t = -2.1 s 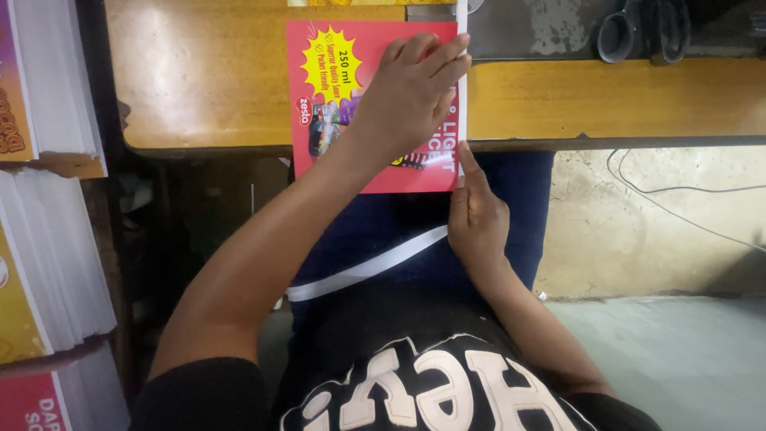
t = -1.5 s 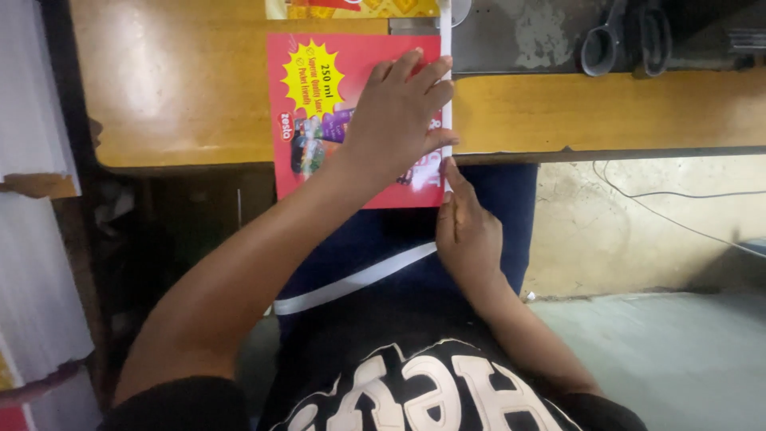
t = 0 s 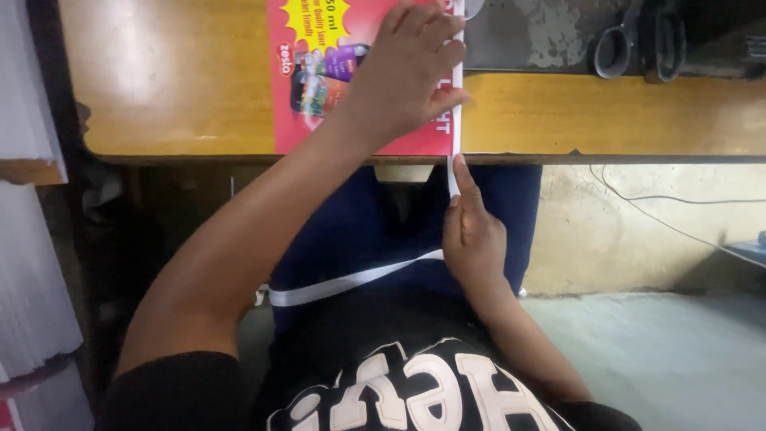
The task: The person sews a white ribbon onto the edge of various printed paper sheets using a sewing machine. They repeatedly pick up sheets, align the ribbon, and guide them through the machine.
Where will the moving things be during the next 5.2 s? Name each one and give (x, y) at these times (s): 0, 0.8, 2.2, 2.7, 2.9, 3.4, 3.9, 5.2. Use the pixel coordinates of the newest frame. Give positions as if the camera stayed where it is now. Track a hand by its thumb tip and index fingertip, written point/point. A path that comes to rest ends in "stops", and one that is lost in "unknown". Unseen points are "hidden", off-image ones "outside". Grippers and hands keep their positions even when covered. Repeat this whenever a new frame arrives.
red soy sauce printed sheet: (357, 67) (362, 63) outside outside outside outside outside hidden
long white ribbon: (457, 138) (454, 159) (458, 96) (461, 56) (462, 47) (464, 121) (459, 116) (457, 114)
left hand: (468, 100)/(459, 59) (460, 143)/(457, 99) (429, 71)/(451, 64) (429, 23)/(455, 13) (430, 17)/(455, 3) (446, 49)/(466, 36) (469, 80)/(458, 53) (464, 99)/(458, 74)
right hand: (458, 202)/(461, 161) (460, 206)/(455, 161) (468, 114)/(456, 69) (468, 71)/(460, 35) (469, 58)/(459, 22) (475, 160)/(473, 116) (463, 189)/(461, 140) (465, 166)/(462, 127)

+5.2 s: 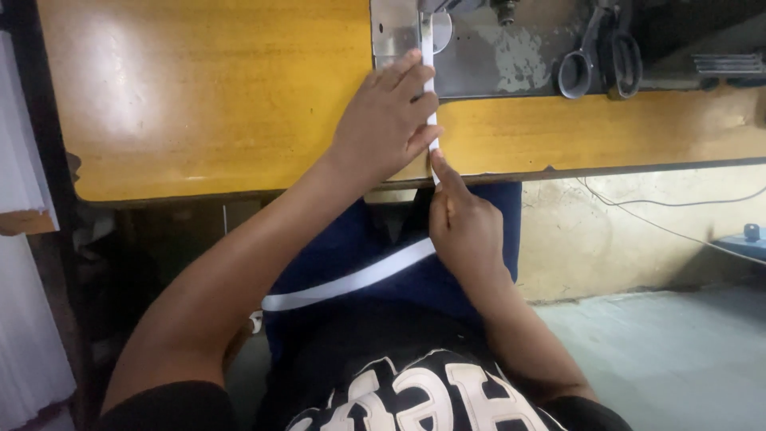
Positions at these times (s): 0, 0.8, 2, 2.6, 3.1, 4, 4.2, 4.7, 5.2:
long white ribbon: (433, 144) (433, 121) (435, 153) (437, 159) (435, 163) (434, 142) (435, 125) (435, 107) (427, 103)
left hand: (438, 129)/(431, 106) (406, 99)/(432, 88) (448, 115)/(435, 96) (455, 175)/(439, 137) (455, 186)/(438, 150) (432, 105)/(432, 95) (429, 87)/(429, 76) (424, 71)/(422, 57) outside
right hand: (444, 192)/(438, 155) (440, 133)/(433, 102) (445, 221)/(440, 179) (439, 229)/(434, 192) (440, 233)/(435, 197) (445, 163)/(437, 124) (444, 140)/(434, 105) (444, 122)/(429, 86) (569, 76)/(594, 45)

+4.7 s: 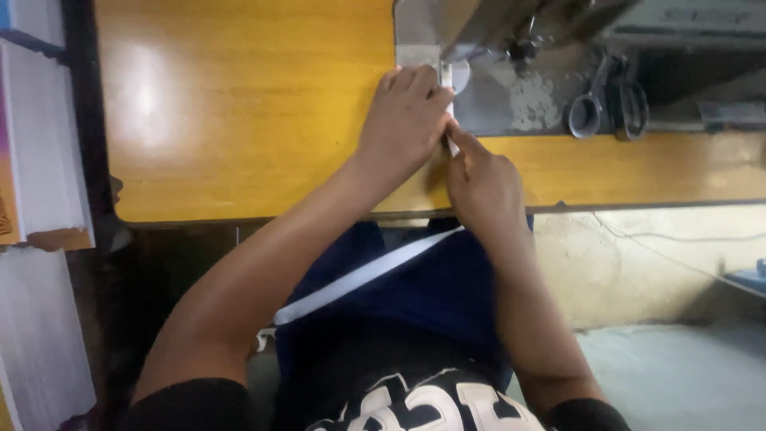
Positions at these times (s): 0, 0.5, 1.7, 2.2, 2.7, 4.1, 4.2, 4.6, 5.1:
long white ribbon: (452, 144) (446, 141) (449, 125) (447, 122) (440, 122) (458, 192) (456, 191) (453, 177) (454, 197)
black-handled scissors: (610, 89) (600, 93) (524, 0) hidden hidden (609, 95) stops
left hand: (445, 112)/(443, 99) outside outside outside outside (447, 318)/(422, 299) (448, 238)/(435, 221) (461, 164)/(459, 130) (465, 158)/(457, 121)
right hand: (463, 159)/(449, 126) (582, 121)/(605, 95) (580, 132)/(616, 117) unknown

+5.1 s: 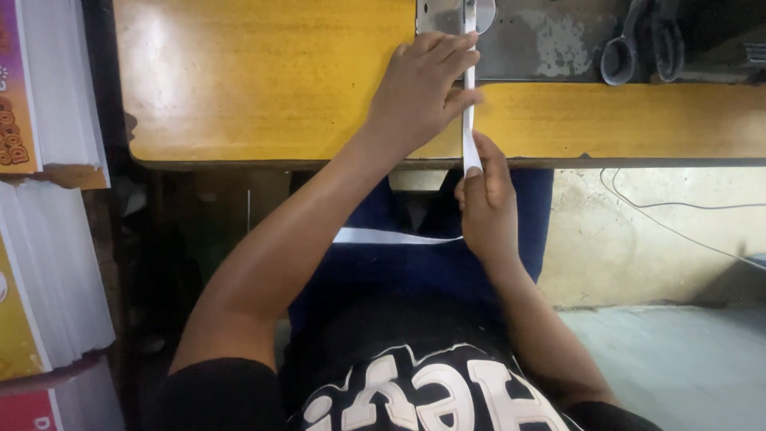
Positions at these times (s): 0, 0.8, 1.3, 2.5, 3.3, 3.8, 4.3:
long white ribbon: (469, 146) (468, 136) (469, 146) (470, 105) (479, 105) (470, 89) (477, 115)
left hand: (483, 98)/(476, 58) (475, 104)/(472, 76) (478, 157)/(473, 127) (454, 88)/(473, 81) unknown
right hand: (474, 167)/(473, 138) (469, 197)/(470, 154) (473, 202)/(468, 172) (480, 128)/(475, 94) (476, 160)/(483, 129) (468, 156)/(470, 121) (476, 171)/(484, 139)

